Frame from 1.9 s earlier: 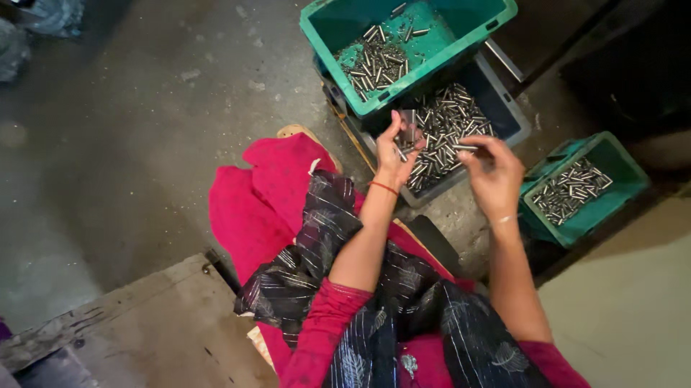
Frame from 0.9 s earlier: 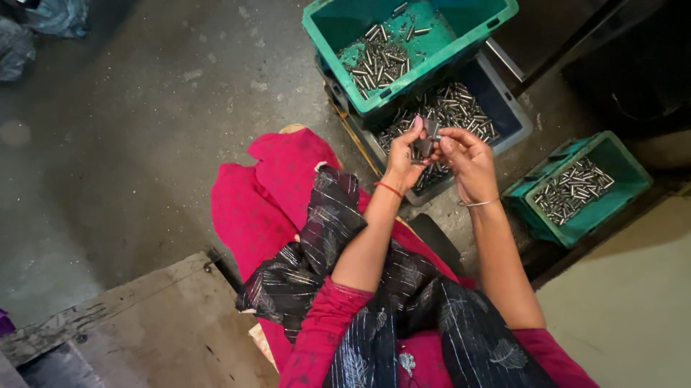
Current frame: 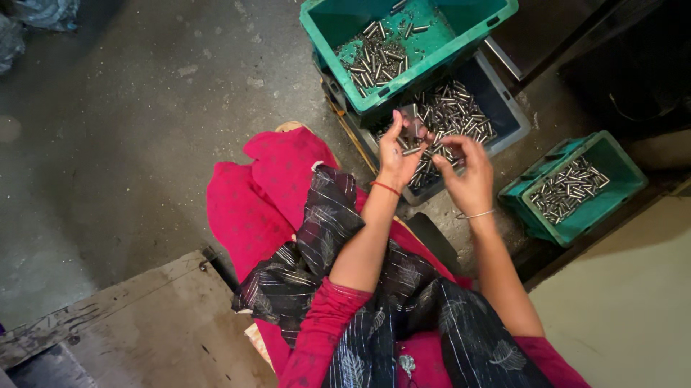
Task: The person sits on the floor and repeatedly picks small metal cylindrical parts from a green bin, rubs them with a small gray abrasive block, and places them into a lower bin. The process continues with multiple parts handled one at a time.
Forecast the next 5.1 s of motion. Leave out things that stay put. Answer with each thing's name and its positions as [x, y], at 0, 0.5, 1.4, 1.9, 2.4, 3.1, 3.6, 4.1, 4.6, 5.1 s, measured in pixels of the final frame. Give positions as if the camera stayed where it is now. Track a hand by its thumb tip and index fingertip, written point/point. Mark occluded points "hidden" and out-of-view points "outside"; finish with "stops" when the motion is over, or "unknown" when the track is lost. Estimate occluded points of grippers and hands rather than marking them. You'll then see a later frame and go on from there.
gray slotted metal plate: [411, 122] [427, 131] [414, 132] [418, 133] [420, 139] [420, 135] [424, 138] [431, 140] [423, 132] [422, 140]
small steel pin: [411, 151] [416, 149] [435, 152] hidden hidden hidden hidden hidden hidden hidden
small steel pin: hidden hidden hidden hidden hidden hidden hidden hidden [436, 143] [430, 157]
left hand: [393, 111]/[405, 124] [409, 117]/[416, 129] [401, 113]/[412, 129] [403, 115]/[430, 127] [410, 119]/[419, 133] [405, 114]/[433, 125] [411, 115]/[442, 125] [421, 121]/[439, 129] [410, 112]/[435, 123] [411, 116]/[425, 133]
right hand: [436, 158]/[446, 145] [414, 158]/[429, 146] [442, 153]/[441, 144] [429, 148]/[439, 138] [436, 148]/[435, 141] [436, 151]/[441, 135] [445, 143]/[437, 139] [440, 147]/[439, 142] [450, 155]/[453, 139] [434, 159]/[440, 150]

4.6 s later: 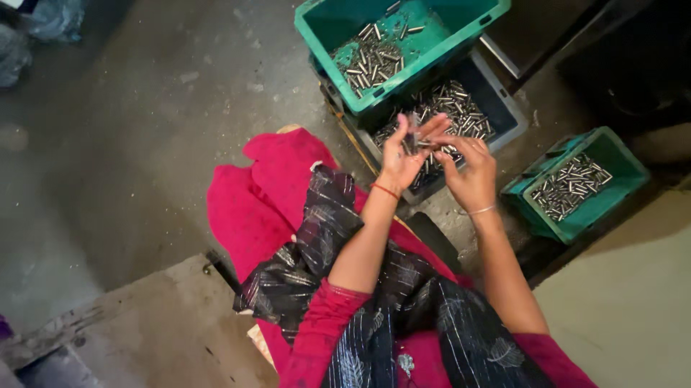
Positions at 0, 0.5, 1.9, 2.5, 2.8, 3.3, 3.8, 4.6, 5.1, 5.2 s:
gray slotted metal plate: [411, 133] [410, 141] [413, 145] [418, 146] [420, 147] [425, 143] [429, 144] [413, 133] [424, 141] [426, 144]
small steel pin: [424, 143] [419, 157] [421, 157] [428, 151] [430, 154] [433, 147] [438, 154] [439, 144] [432, 146] [433, 149]
left hand: [397, 114]/[422, 123] [398, 118]/[412, 134] [401, 120]/[435, 125] [407, 122]/[427, 132] [411, 125]/[419, 140] [414, 126]/[417, 137] [415, 118]/[422, 131] [402, 115]/[421, 121] [419, 119]/[426, 133] [419, 125]/[430, 138]
right hand: [437, 154]/[439, 138] [423, 159]/[428, 149] [421, 158]/[425, 145] [429, 155]/[431, 148] [432, 156]/[434, 148] [438, 140]/[434, 157] [454, 149]/[443, 159] [441, 147]/[435, 135] [438, 147]/[436, 139] [435, 149]/[433, 141]

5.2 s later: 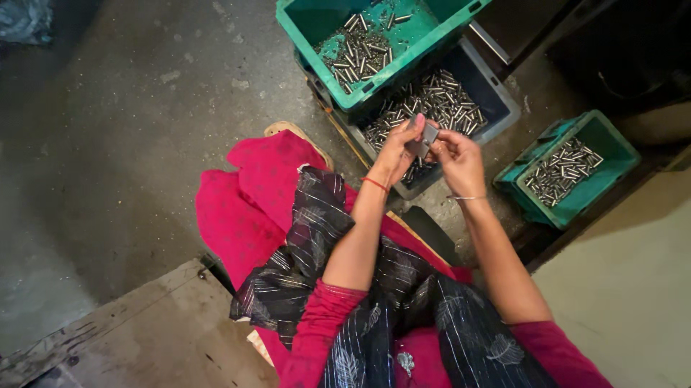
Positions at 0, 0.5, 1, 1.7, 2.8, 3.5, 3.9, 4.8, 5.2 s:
gray slotted metal plate: [423, 139] [432, 145] [409, 117] [412, 117] [416, 113] [408, 118] [434, 116] [439, 113] [439, 112]
left hand: [415, 120]/[427, 132] [424, 123]/[429, 134] [397, 110]/[404, 118] [394, 102]/[402, 118] [400, 99]/[412, 111] [403, 111]/[409, 114] [422, 111]/[434, 121] [427, 108]/[439, 113] [421, 105]/[433, 108]
right hand: [433, 144]/[430, 134] [422, 157]/[428, 162] [419, 149]/[456, 131] [405, 126]/[436, 117] [404, 137]/[407, 120] [360, 42]/[371, 30] [375, 9]/[373, 15] [360, 58]/[369, 25] [412, 2]/[403, 21]

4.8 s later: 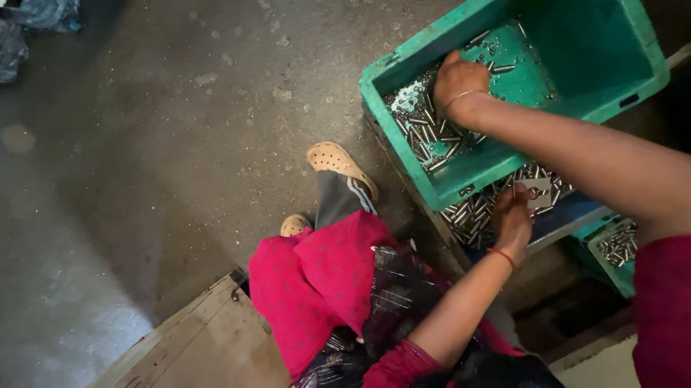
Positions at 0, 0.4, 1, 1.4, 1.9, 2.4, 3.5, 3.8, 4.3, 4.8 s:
gray slotted metal plate: [533, 193] [534, 193] [542, 191] [542, 201] [546, 205] [552, 195] [543, 205] [551, 206] [550, 193] [550, 179]
handful of steel pins: hidden [548, 96] [535, 218] [537, 225] [539, 222] [541, 219] [533, 229] [536, 225] [544, 218] [540, 216]
left hand: [520, 186]/[532, 191] [513, 181]/[525, 183] [519, 181]/[533, 191] [522, 185]/[535, 200] [529, 188]/[537, 202] [531, 180]/[542, 195] [525, 199]/[537, 206] [535, 190]/[545, 189] [547, 194]/[553, 197] [527, 179]/[548, 185]
right hand: [441, 106]/[458, 68] [554, 97]/[527, 109] [553, 198]/[555, 190] [420, 145]/[457, 146] [421, 147]/[423, 138] [456, 130]/[469, 141] [411, 136]/[409, 117] [407, 129]/[400, 114] [409, 136]/[400, 120] [576, 205]/[557, 198]

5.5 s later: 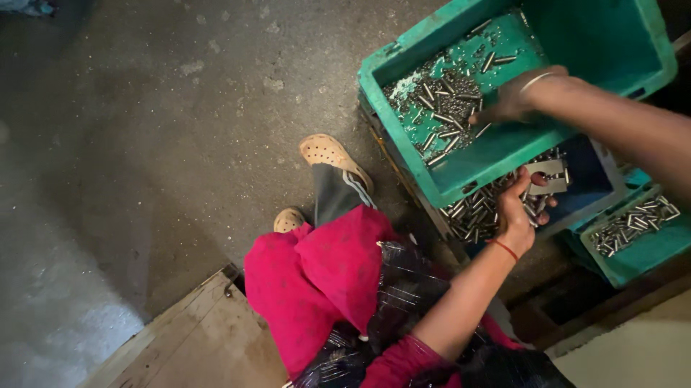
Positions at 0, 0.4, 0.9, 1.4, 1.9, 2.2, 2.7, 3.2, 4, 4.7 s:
small bunch of steel pins: hidden hidden hidden hidden hidden [488, 37] [489, 60] [510, 46] [459, 55] hidden
right hand: [471, 126]/[511, 116] [474, 113]/[494, 111] [487, 91]/[503, 99] [550, 211]/[574, 193] [494, 49]/[477, 28] [497, 48]/[489, 34] [489, 78]/[481, 58] [507, 70]/[499, 56] [450, 77]/[469, 70] [431, 81]/[468, 81]

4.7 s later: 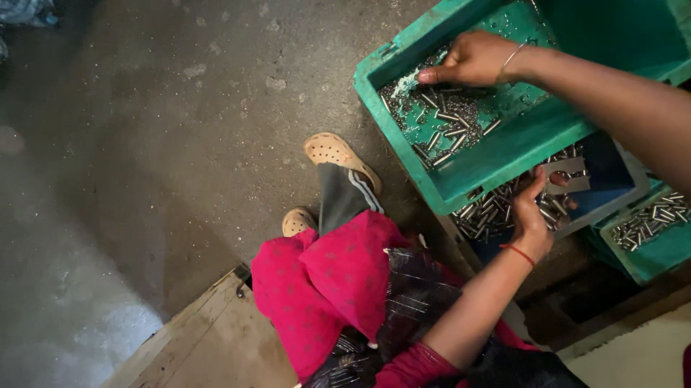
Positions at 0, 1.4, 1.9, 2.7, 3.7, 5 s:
gray slotted metal plate: [566, 176] [556, 214] [551, 259] [519, 238] [541, 240] [530, 234]
handful of steel pins: [552, 209] [537, 239] [528, 281] [508, 256] [520, 263] [516, 259]
small bunch of steel pins: hidden outside [576, 284] [588, 283] [560, 270] [617, 295]
left hand: [539, 169]/[551, 172] [531, 198]/[546, 212] [533, 239]/[544, 259] [502, 213]/[515, 231] [526, 221]/[533, 241] [510, 216]/[522, 237]
right hand: [431, 85]/[469, 83] outside [580, 282]/[570, 272] [597, 270]/[576, 263] [562, 258]/[557, 251] [645, 279]/[623, 292]

